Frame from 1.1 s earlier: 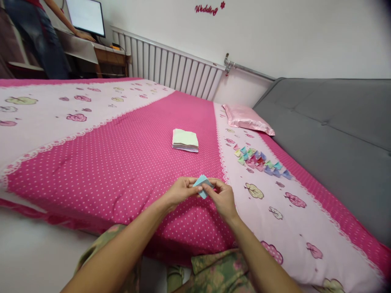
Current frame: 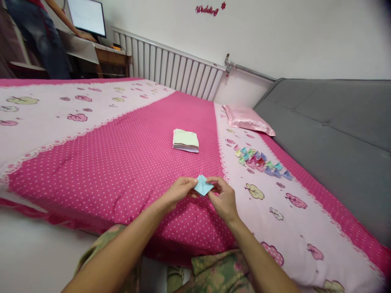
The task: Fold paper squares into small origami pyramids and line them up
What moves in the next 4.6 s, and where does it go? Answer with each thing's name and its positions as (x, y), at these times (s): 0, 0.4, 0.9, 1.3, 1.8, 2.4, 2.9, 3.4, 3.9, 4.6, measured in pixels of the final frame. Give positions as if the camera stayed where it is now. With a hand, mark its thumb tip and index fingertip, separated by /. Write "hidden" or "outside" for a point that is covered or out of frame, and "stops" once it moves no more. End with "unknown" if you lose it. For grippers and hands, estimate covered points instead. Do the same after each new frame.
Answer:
light blue origami paper: (203, 186) (203, 187) (202, 188) (199, 190) (196, 190) (198, 195) (199, 195) (199, 187) (200, 188) (203, 182)
left hand: (202, 180)/(203, 191) (203, 185)/(201, 194) (203, 188)/(200, 198) (202, 185)/(202, 196) (198, 180)/(199, 190) (202, 185)/(203, 195) (205, 193)/(205, 198) (200, 179)/(204, 188) (200, 179)/(204, 186) (200, 180)/(202, 185)
right hand: (208, 189)/(206, 182) (206, 190)/(204, 185) (205, 191)/(201, 189) (204, 192)/(196, 189) (201, 191)/(194, 189) (200, 191)/(202, 190) (201, 191)/(205, 188) (205, 184)/(204, 187) (208, 181)/(206, 190) (199, 188)/(196, 184)

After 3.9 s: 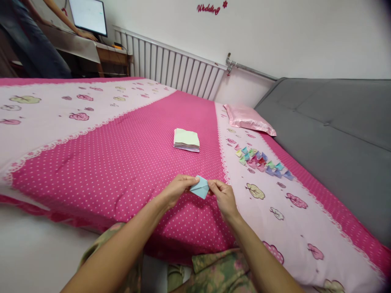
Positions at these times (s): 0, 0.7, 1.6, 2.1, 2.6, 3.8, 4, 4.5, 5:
light blue origami paper: (200, 187) (204, 181) (206, 177) (205, 175) (207, 179) (207, 180) (204, 181) (203, 185) (202, 188)
left hand: (201, 179)/(205, 185) (201, 179)/(203, 184) (202, 180)/(201, 183) (200, 180)/(202, 172) (205, 185)/(205, 178) (205, 180)/(202, 170) (204, 181)/(205, 181) stops
right hand: (209, 181)/(207, 189) (200, 187)/(197, 183) (204, 185)/(202, 180) (212, 184)/(209, 182) (217, 183)/(213, 178) (210, 182)/(217, 182) (208, 183)/(212, 179) (207, 183)/(204, 181) (207, 185)/(200, 182)

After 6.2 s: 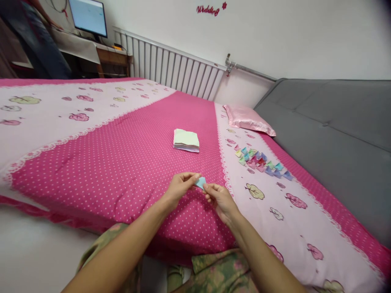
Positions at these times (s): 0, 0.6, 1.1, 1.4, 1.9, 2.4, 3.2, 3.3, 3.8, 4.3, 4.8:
light blue origami paper: (201, 182) (204, 179) (204, 181) (201, 183) (198, 182) (200, 185) (207, 184) (206, 184) (208, 187) (205, 181) (202, 186)
left hand: (200, 176)/(202, 177) (208, 187)/(208, 171) (207, 187)/(209, 171) (204, 185)/(209, 174) (198, 182)/(204, 176) (199, 188)/(204, 171) (209, 190)/(205, 193) (209, 189)/(204, 193) (211, 191)/(204, 195) (207, 186)/(202, 191) (201, 183)/(203, 181)
right hand: (203, 185)/(204, 188) (206, 183)/(205, 185) (206, 184)/(205, 186) (205, 184)/(202, 186) (204, 185)/(202, 187) (201, 188)/(202, 184) (206, 184)/(207, 186) (207, 184)/(206, 187) (211, 181)/(213, 192) (210, 182)/(208, 178) (207, 186)/(203, 182)

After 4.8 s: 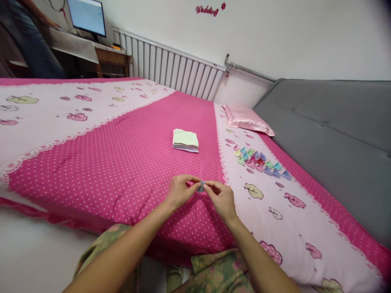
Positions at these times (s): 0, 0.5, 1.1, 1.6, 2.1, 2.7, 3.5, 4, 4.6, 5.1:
left hand: (200, 183)/(202, 181) (199, 186)/(202, 184) (199, 185)/(201, 185) (200, 187)/(204, 187) (201, 189)/(204, 189) (201, 188)/(203, 188) (197, 181)/(197, 181) (195, 177)/(194, 177) (192, 179)/(197, 180) (199, 191)/(203, 185)

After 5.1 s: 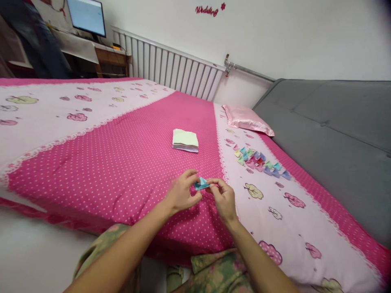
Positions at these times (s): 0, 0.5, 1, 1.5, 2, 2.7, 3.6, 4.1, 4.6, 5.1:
left hand: (199, 191)/(203, 185) (200, 186)/(203, 184) (197, 185)/(202, 183) (197, 186)/(204, 180) (201, 180)/(200, 175) (200, 184)/(201, 177) (200, 189)/(202, 178) (199, 189)/(201, 180) (198, 185)/(196, 175) (196, 185)/(196, 178)
right hand: (212, 184)/(207, 182) (210, 185)/(205, 181) (207, 188)/(203, 182) (206, 186)/(203, 181) (208, 183)/(206, 176) (200, 191)/(199, 187) (201, 189)/(197, 186) (199, 189)/(197, 184) (198, 191)/(194, 180) (197, 192)/(195, 181)

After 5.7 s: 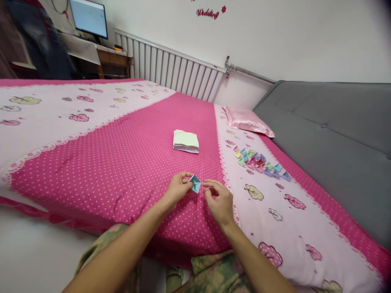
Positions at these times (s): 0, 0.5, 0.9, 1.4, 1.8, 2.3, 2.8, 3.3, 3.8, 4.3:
light blue origami paper: (195, 184) (198, 187) (198, 190) (199, 194) (194, 184) (195, 183) (194, 185) (206, 177) (225, 170) (268, 174)
left hand: (196, 185)/(196, 178) (198, 188)/(199, 182) (202, 190)/(202, 187) (201, 195)/(203, 191) (195, 185)/(196, 182) (195, 185)/(198, 184) (192, 186)/(195, 183) (188, 181)/(193, 181) (191, 182)/(193, 181) (192, 181)/(191, 179)
right hand: (208, 188)/(202, 185) (203, 187)/(202, 182) (202, 187)/(201, 187) (200, 191)/(200, 190) (207, 184)/(206, 181) (201, 191)/(198, 187) (201, 192)/(197, 190) (212, 184)/(209, 182) (233, 175)/(229, 174) (275, 179)/(272, 178)

